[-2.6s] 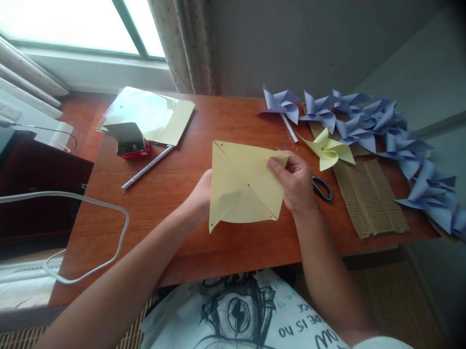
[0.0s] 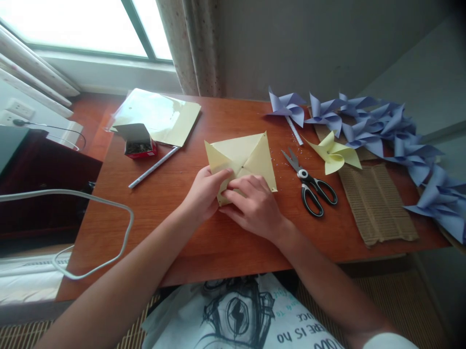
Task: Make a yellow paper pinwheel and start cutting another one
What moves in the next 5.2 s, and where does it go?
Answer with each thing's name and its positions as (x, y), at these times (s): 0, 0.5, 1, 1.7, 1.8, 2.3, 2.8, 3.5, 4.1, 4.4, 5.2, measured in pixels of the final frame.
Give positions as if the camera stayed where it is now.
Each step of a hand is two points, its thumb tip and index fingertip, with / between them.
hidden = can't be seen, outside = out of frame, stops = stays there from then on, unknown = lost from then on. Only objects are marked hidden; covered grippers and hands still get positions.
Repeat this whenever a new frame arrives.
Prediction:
left hand: (241, 172)/(240, 167) (239, 171)/(239, 167) (240, 163)/(246, 161) (252, 180)/(249, 168) (252, 181)/(250, 169) (253, 181)/(251, 170) (254, 180)/(252, 171) (257, 181)/(251, 172) (250, 177)/(244, 168) (239, 170)/(236, 161) (241, 171)/(237, 162)
right hand: (221, 207)/(222, 199) (236, 192)/(230, 193) (248, 178)/(244, 180) (255, 174)/(251, 175) (256, 174)/(251, 175) (256, 174)/(254, 176) (256, 174)/(255, 176) (255, 175)/(255, 177) (255, 178)/(251, 175) (256, 185)/(244, 187) (258, 180)/(248, 179)

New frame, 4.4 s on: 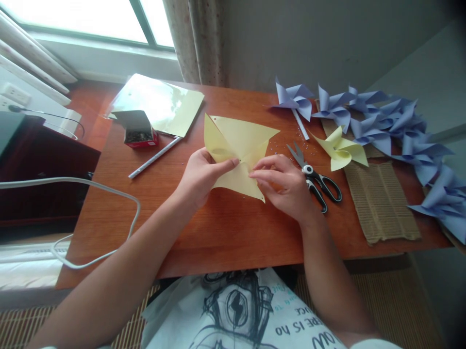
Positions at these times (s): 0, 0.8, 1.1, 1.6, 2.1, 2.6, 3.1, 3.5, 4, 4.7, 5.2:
yellow paper pinwheel: (240, 158) (242, 159) (239, 157) (244, 159) (246, 160) (249, 160) (248, 160) (249, 161) (249, 163) (242, 161) (241, 162)
left hand: (244, 162)/(240, 153) (247, 163)/(241, 154) (242, 159)/(239, 151) (253, 169)/(246, 161) (255, 171)/(248, 162) (256, 172)/(250, 163) (253, 170)/(246, 159) stops
right hand: (261, 179)/(248, 181) (263, 174)/(253, 172) (256, 185)/(249, 186) (252, 176)/(254, 183) (254, 175)/(258, 184) (255, 173)/(261, 184) (259, 169)/(261, 180) (281, 154)/(284, 150) (287, 156)/(290, 152) (261, 173)/(248, 170) (261, 172)/(248, 170)

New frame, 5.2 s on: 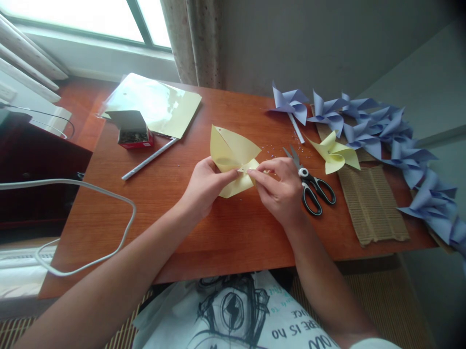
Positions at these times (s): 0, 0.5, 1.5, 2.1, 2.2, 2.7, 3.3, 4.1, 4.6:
yellow paper pinwheel: (238, 165) (238, 165) (251, 175) (253, 182) (253, 181) (251, 178) (248, 178) stops
left hand: (248, 173)/(244, 161) (249, 171)/(244, 161) (248, 184)/(248, 176) (245, 185)/(246, 186) (245, 184)/(246, 183) (249, 183)/(248, 176) (252, 184)/(249, 174) (248, 180)/(246, 173) (254, 178)/(248, 170)
right hand: (258, 175)/(245, 173) (257, 175)/(245, 173) (272, 168)/(270, 151) (271, 166)/(265, 160) (269, 165)/(265, 163) (257, 175)/(258, 173) (255, 177)/(256, 176) stops

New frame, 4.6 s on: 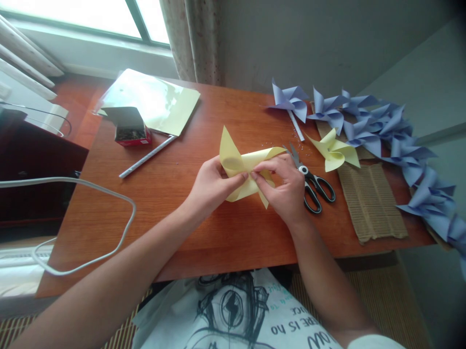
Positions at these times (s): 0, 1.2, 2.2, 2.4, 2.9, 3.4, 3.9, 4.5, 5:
yellow paper pinwheel: (248, 172) (250, 170) (250, 171) (253, 171) (256, 175) (256, 176) (255, 174) (253, 172) (248, 166)
left hand: (253, 176)/(247, 168) (252, 177)/(245, 170) (253, 178)/(244, 169) (253, 176)/(247, 165) (257, 176)/(258, 168) (257, 179)/(258, 170) (256, 177)/(258, 169) (256, 174)/(255, 168) (249, 169)/(247, 161)
right hand: (256, 172)/(253, 174) (253, 173)/(260, 178) (252, 175)/(260, 179) (274, 164)/(258, 172) (260, 180)/(257, 173) (257, 184)/(255, 175) (257, 181)/(256, 176) (257, 178)/(256, 174) (263, 166)/(263, 164)

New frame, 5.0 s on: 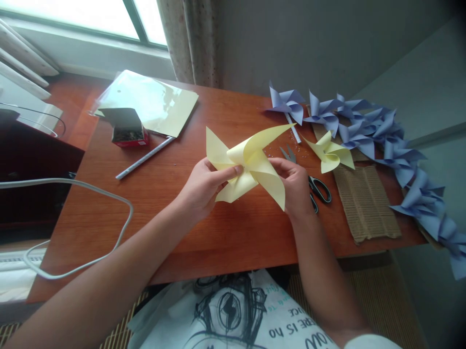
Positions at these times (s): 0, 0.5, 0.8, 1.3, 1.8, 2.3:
left hand: (247, 171)/(244, 162) (242, 169)/(233, 163) (244, 171)/(236, 165) (248, 173)/(239, 168) (251, 173)/(243, 167) (249, 172)/(242, 163)
right hand: (261, 167)/(261, 165) (258, 169)/(253, 170) (252, 171)/(249, 173) (250, 172)/(248, 172) (252, 170)/(249, 172) (267, 165)/(264, 165)

